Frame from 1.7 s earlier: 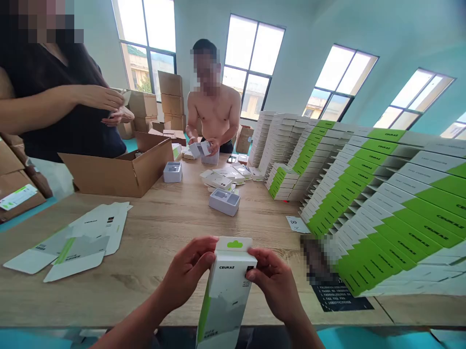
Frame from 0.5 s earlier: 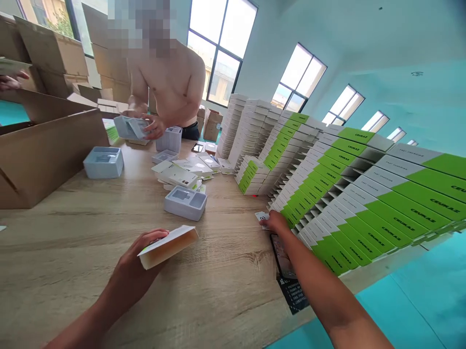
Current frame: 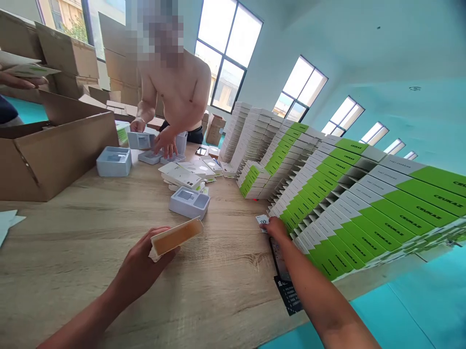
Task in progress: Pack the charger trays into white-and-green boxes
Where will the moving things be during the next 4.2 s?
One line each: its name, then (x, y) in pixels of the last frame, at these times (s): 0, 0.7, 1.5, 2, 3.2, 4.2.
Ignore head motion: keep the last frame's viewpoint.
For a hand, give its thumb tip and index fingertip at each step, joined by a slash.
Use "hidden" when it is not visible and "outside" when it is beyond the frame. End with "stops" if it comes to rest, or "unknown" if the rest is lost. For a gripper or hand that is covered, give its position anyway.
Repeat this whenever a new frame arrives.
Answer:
white-and-green box: (176, 238) (175, 238) (174, 238) (178, 244) (189, 261) outside
small white card with charging icon: (263, 222) (263, 223) (258, 221) (182, 268) hidden hidden
left hand: (176, 245)/(172, 234) (172, 244)/(171, 231) (170, 244)/(171, 233) (160, 249)/(172, 234) (179, 270)/(182, 251) outside
right hand: (263, 225)/(267, 223) (264, 219)/(266, 218) (257, 217)/(258, 221) (196, 256)/(191, 258) (196, 262)/(195, 236) (195, 263)/(189, 257)

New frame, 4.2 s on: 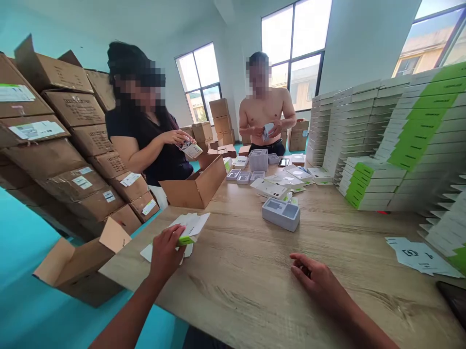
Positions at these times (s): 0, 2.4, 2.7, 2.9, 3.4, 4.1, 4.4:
white-and-green box: (185, 242) (385, 261) (376, 275) (369, 274) stops
white-and-green box: hidden hidden hidden (250, 298) (255, 304) (293, 339) outside
right hand: (291, 266)/(286, 260) (443, 302)/(445, 297) (365, 298)/(362, 297) (319, 273)/(319, 273) (298, 292)/(279, 290) (311, 294)/(299, 307) (308, 286)/(293, 291)

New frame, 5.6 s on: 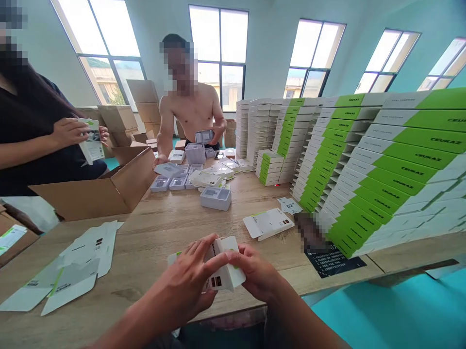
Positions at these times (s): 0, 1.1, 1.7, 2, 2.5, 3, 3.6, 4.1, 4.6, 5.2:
white-and-green box: (218, 266) (218, 264) (215, 263) (215, 264) (211, 272) (210, 260) (228, 264) (208, 228) (209, 226) (217, 229)
small white card with charging icon: (290, 206) (290, 206) (290, 206) (290, 206) (290, 206) (290, 206) (290, 206) hidden hidden (228, 244)
left hand: (202, 282)/(229, 256) (207, 274)/(229, 263) (207, 270)/(210, 268) (204, 277)/(213, 270) (205, 287)/(205, 277) (197, 273)/(200, 259) (195, 260)/(207, 245) (207, 232)/(206, 217) (207, 232)/(206, 219) (208, 237)/(211, 224)
right hand: (225, 253)/(219, 258) (233, 261)/(230, 254) (229, 258)/(231, 267) (227, 258)/(230, 256) (225, 262)/(226, 270) (226, 263)/(217, 253) (232, 265)/(228, 243) unknown

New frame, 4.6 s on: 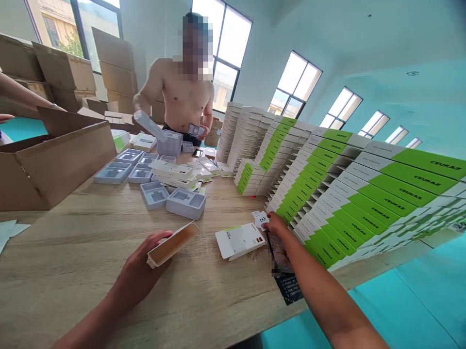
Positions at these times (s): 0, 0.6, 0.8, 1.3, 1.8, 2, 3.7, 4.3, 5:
white-and-green box: (173, 244) (183, 250) (183, 252) (242, 236) (255, 236) (245, 236) (248, 244) (253, 242) (253, 242)
white-and-green box: outside outside outside outside outside outside (46, 282) (123, 312) (154, 325)
left hand: (168, 252)/(169, 235) (168, 259)/(176, 242) (168, 263)/(177, 245) (215, 248)/(227, 234) (243, 255)/(239, 233) (174, 254)/(173, 234) (66, 309)/(40, 253) (100, 342)/(125, 271) (153, 314)/(163, 290)

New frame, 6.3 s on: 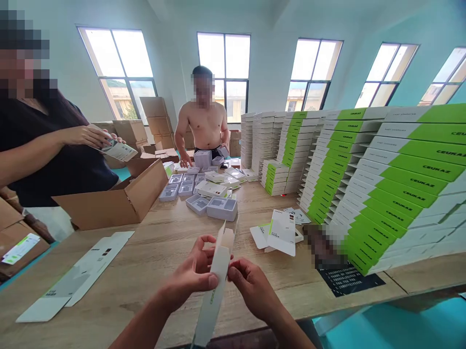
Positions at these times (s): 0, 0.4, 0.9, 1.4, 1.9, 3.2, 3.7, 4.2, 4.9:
white-and-green box: (216, 281) (233, 270) (231, 277) (227, 283) (227, 274) (224, 277) (221, 280) (220, 281) (215, 272)
left hand: (216, 280)/(221, 238) (210, 297)/(235, 256) (212, 295)/(241, 267) (217, 289)/(228, 288) (214, 287)/(236, 273) (213, 291)/(218, 276) (211, 295)/(219, 281) (208, 294)/(217, 283) (205, 278)/(200, 257)
right hand: (233, 263)/(225, 271) (250, 245)/(230, 251) (235, 264)/(226, 267) (230, 269)/(240, 294) (238, 264)/(241, 269) (238, 272)/(240, 266) (234, 275)/(228, 278) (237, 278)/(229, 276) (231, 273)/(229, 253)

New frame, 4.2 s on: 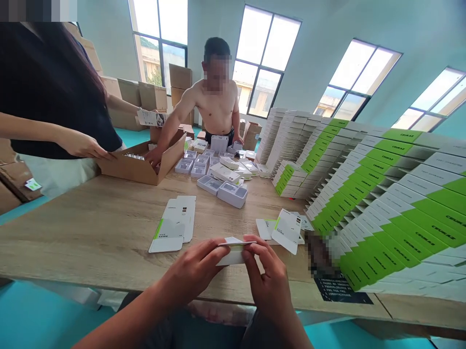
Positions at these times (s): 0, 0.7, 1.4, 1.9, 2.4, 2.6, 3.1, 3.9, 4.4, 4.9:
white-and-green box: (288, 230) (288, 230) (288, 230) (288, 230) (288, 230) (288, 230) (288, 230) (296, 229) (281, 222) (285, 222)
white-and-green box: (233, 252) (228, 243) (232, 254) (235, 236) (219, 216) (225, 219) (233, 214) (231, 217) stops
small white card with charging icon: (305, 222) (305, 222) (305, 222) (301, 217) (297, 213) (295, 212) (246, 228) hidden hidden hidden
left hand: (221, 259)/(231, 253) (220, 245)/(218, 227) (220, 247)/(218, 231) (231, 227)/(238, 216) (224, 218)/(223, 209) (225, 221)/(225, 210) (221, 219)/(226, 209) (231, 220)/(227, 213) (229, 221)/(223, 216) (230, 223)/(224, 216)
right hand: (248, 254)/(242, 250) (241, 249)/(242, 232) (246, 250)/(254, 226) (299, 207)/(293, 206) (297, 212)/(300, 210) (296, 207)/(299, 206) (254, 223)/(252, 226) (287, 246)/(292, 235) (293, 244)/(290, 221) (276, 243)/(280, 237)

